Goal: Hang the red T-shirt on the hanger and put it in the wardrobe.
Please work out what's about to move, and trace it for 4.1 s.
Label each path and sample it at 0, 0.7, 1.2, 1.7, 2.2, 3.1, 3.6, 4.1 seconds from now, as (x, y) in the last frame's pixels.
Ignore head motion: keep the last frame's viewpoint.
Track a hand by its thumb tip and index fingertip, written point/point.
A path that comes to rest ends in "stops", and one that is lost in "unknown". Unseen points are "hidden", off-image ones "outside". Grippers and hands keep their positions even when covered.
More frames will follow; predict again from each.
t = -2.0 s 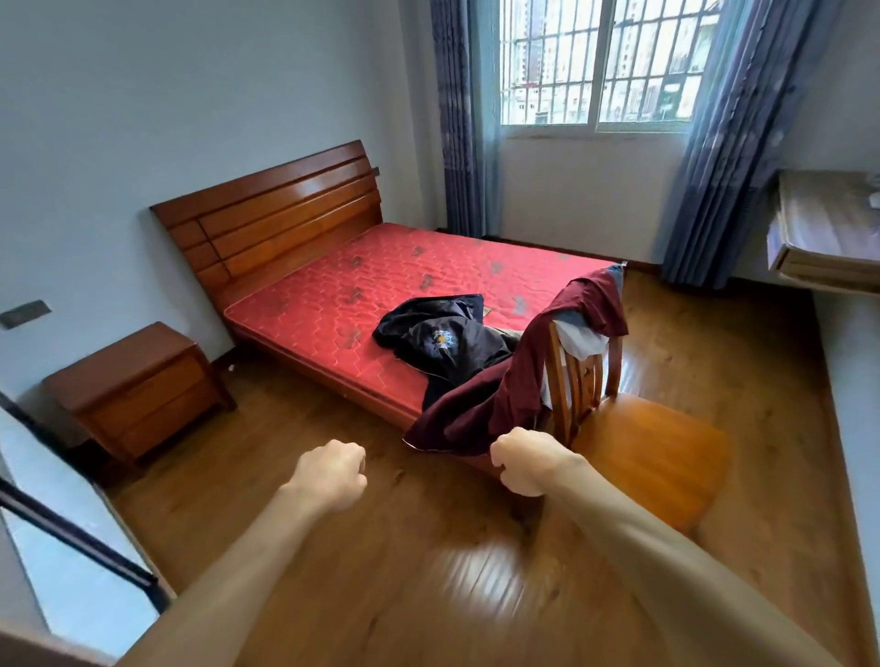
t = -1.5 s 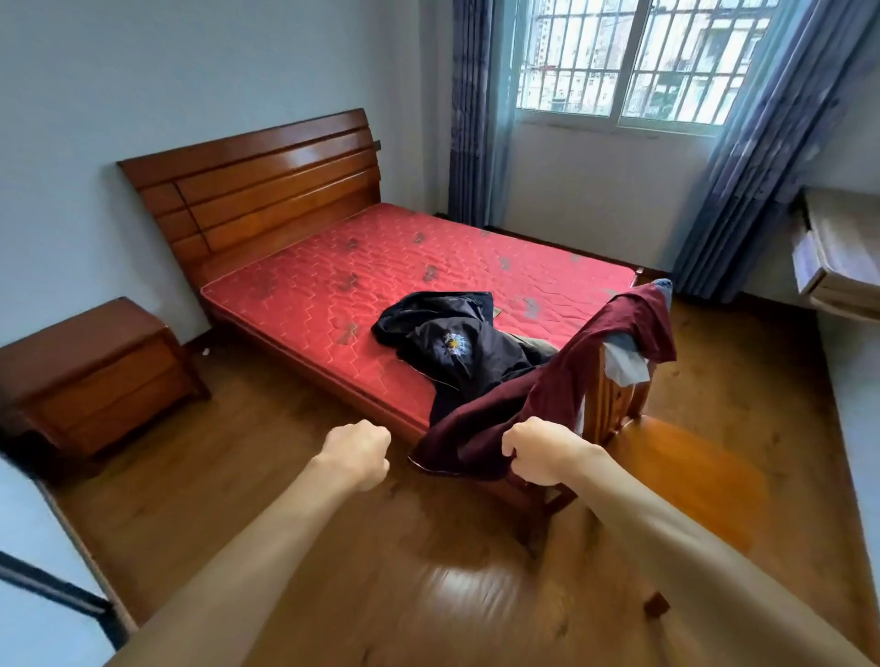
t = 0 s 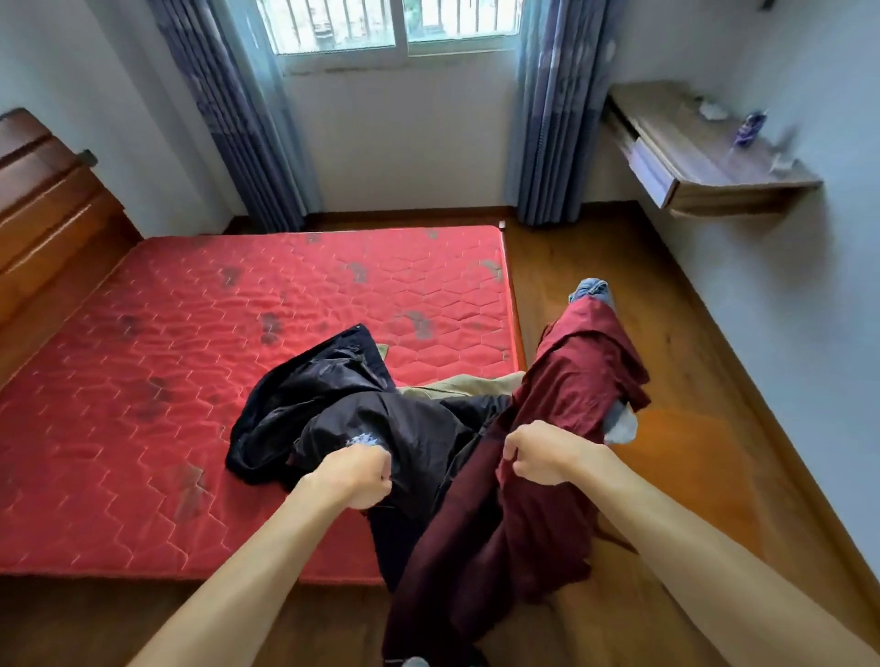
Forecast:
red short-sleeved shirt: (571, 406) (571, 406) (569, 402) (557, 410) (504, 334) (502, 299) (459, 278) (433, 252)
left hand: (381, 481)/(379, 481) (508, 380)/(506, 390) (607, 373)/(589, 382) (599, 313)/(598, 338) (489, 262)/(483, 245) (539, 93)/(538, 118) (480, 106)/(503, 107) outside
right hand: (523, 460)/(513, 462) (596, 406)/(625, 393) (578, 401)/(595, 392) (598, 381)/(658, 353) (640, 204)/(631, 218) (503, 192)/(496, 180) (505, 144)/(498, 140) (483, 335)/(483, 320)

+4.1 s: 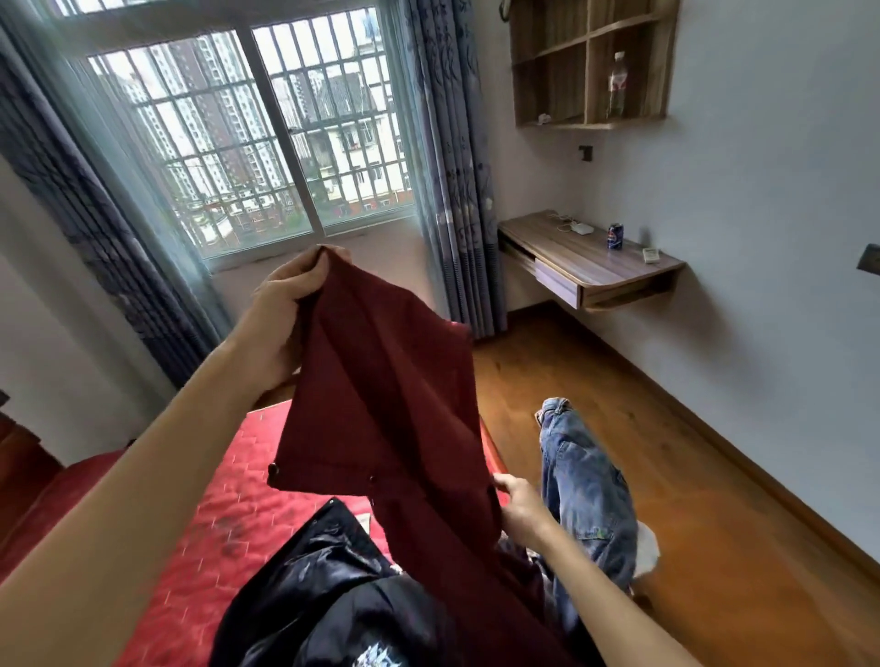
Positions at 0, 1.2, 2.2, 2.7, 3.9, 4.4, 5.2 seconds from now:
red short-sleeved shirt: (406, 433) (433, 454) (430, 479) (537, 490) hidden hidden hidden
left hand: (338, 261)/(353, 261) (311, 335)/(323, 340) (275, 367)/(271, 378) (412, 350)/(405, 341) unknown
right hand: (478, 503)/(472, 486) (477, 393)/(478, 376) (574, 356)/(569, 341) (791, 320)/(776, 314) unknown

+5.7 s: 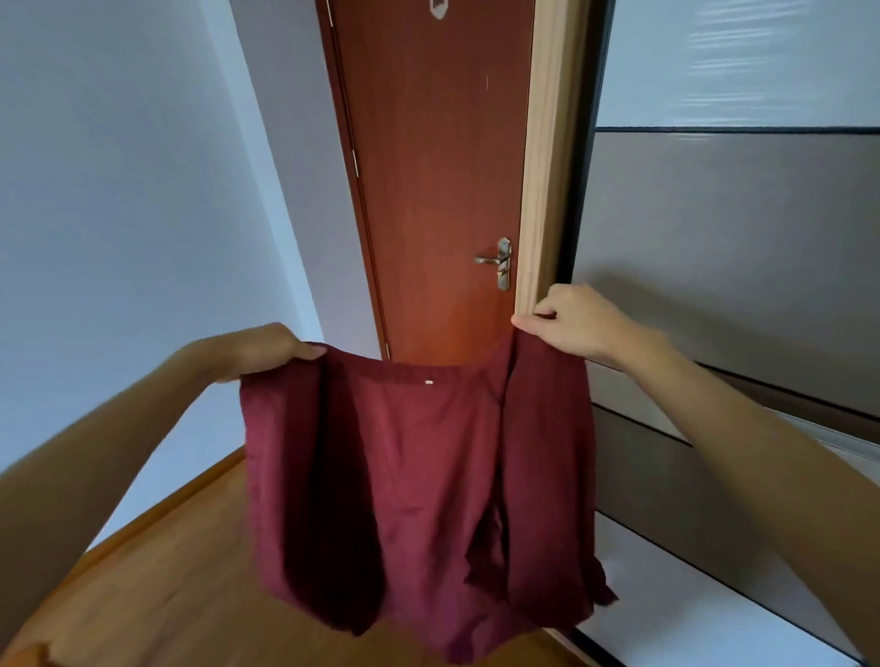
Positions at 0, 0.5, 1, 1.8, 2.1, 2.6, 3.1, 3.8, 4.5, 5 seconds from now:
red short-sleeved shirt: (426, 488) (449, 454) (435, 369) (514, 356) (562, 371) (625, 372) (665, 370) (741, 310) (730, 191) (718, 53)
sliding wardrobe door: (729, 303) (729, 303) (750, 249) (855, 263) outside outside outside outside stops
left hand: (323, 352)/(308, 386) (423, 317)/(428, 323) (466, 246)/(464, 273) (577, 246)/(576, 274) (628, 265)/(619, 293) (701, 283)/(691, 315) (727, 256)/(718, 290) (831, 89)/(836, 150) outside outside
right hand: (512, 319)/(562, 336) (429, 311)/(450, 329) (598, 292)/(594, 280) (633, 300)/(638, 268) (713, 321)/(724, 286) (872, 348)/outside outside (763, 162)/(797, 117) outside outside

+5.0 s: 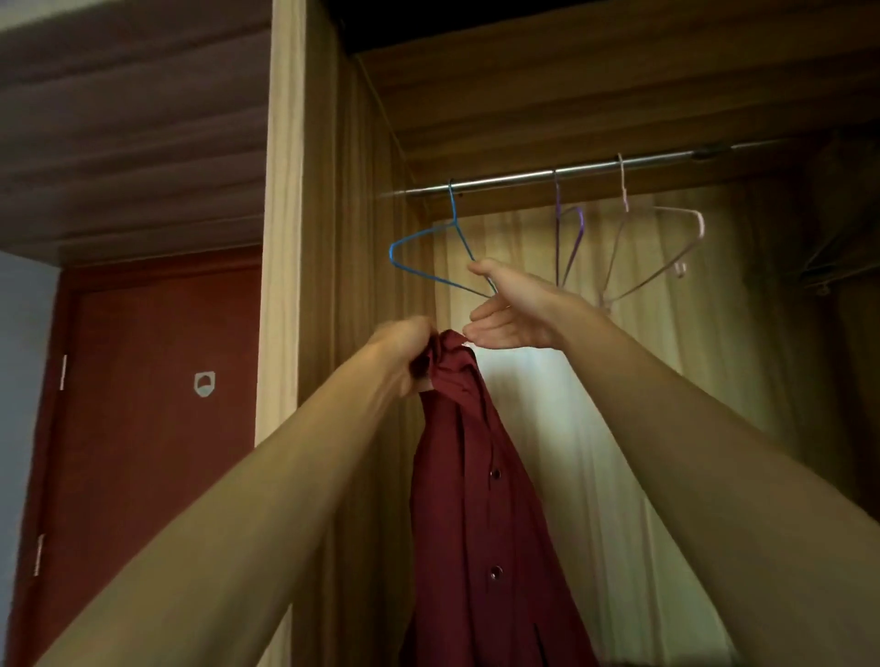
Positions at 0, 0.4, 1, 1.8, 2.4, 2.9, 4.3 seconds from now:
red short-sleeved shirt: (481, 523) (427, 470) (438, 509) outside outside hidden hidden
blue wire hanger: (443, 252) (448, 259) (511, 300) outside hidden hidden hidden
left hand: (428, 339)/(446, 340) (410, 336)/(418, 337) (421, 372)/(432, 377) (498, 648)/outside outside outside outside
right hand: (464, 268)/(470, 321) (383, 253)/(391, 257) (467, 309)/(481, 317) outside unknown

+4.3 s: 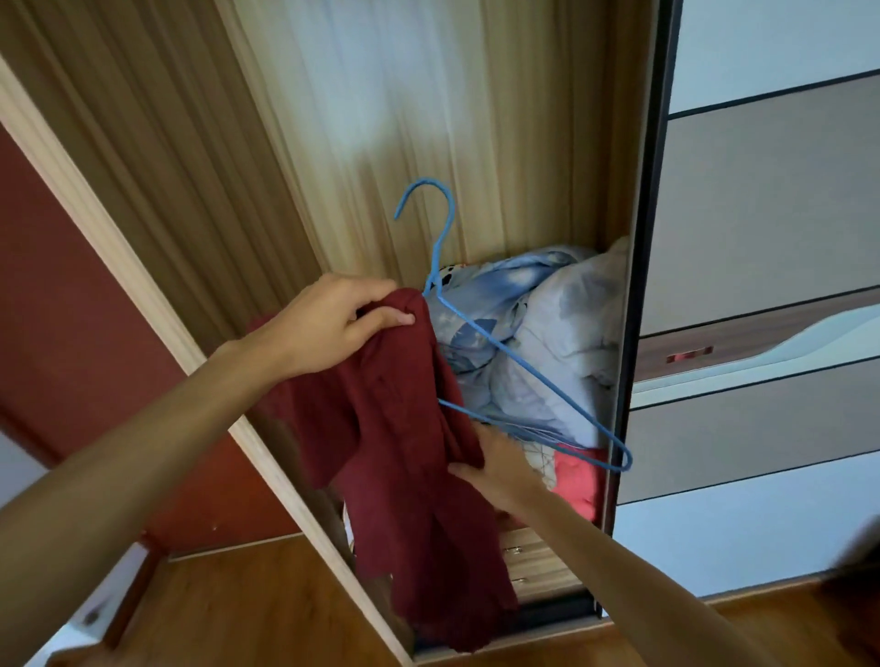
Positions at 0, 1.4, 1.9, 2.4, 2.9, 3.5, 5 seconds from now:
red short-sleeved shirt: (406, 461) (396, 468) (426, 469) (416, 414) (382, 317) (289, 119) hidden
blue wire hanger: (461, 351) (353, 343) (397, 337) (342, 276) (287, 113) outside hidden
left hand: (412, 313)/(395, 323) (326, 340)/(340, 342) (390, 347)/(379, 363) (362, 296)/(351, 315) (334, 229)/(349, 223) (262, 43)/(256, 49) unknown
right hand: (444, 471)/(459, 434) (509, 367)/(539, 361) (456, 338)/(465, 350) (471, 320)/(508, 335) (334, 123)/(367, 188) outside/(270, 42) unknown

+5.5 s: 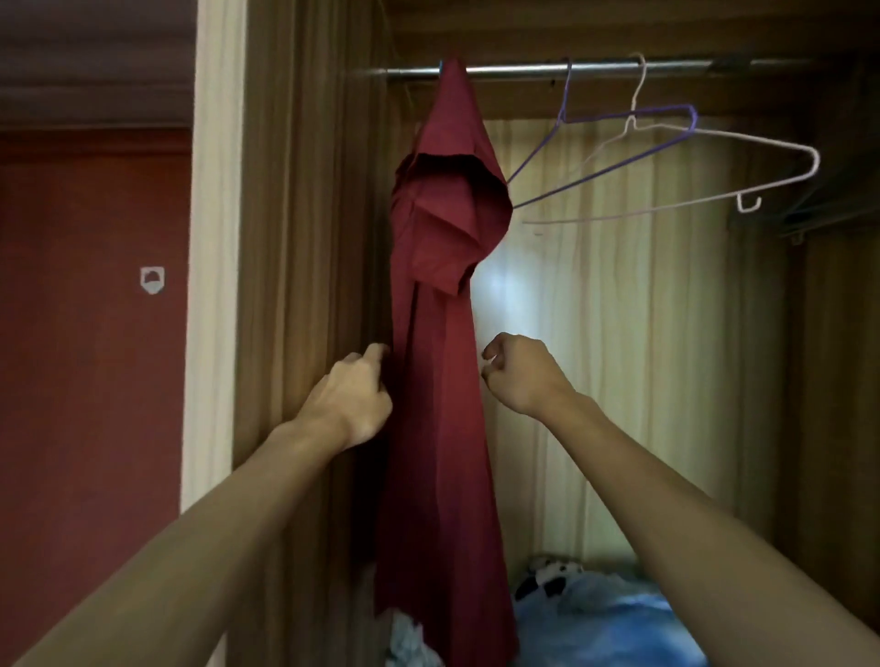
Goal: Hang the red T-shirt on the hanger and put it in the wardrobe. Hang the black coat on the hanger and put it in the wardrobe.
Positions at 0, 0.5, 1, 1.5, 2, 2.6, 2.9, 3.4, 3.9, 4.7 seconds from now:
left hand: (375, 385)/(384, 343) outside/(382, 612) outside unknown
right hand: (496, 366)/(487, 358) (540, 621)/(529, 600) outside unknown

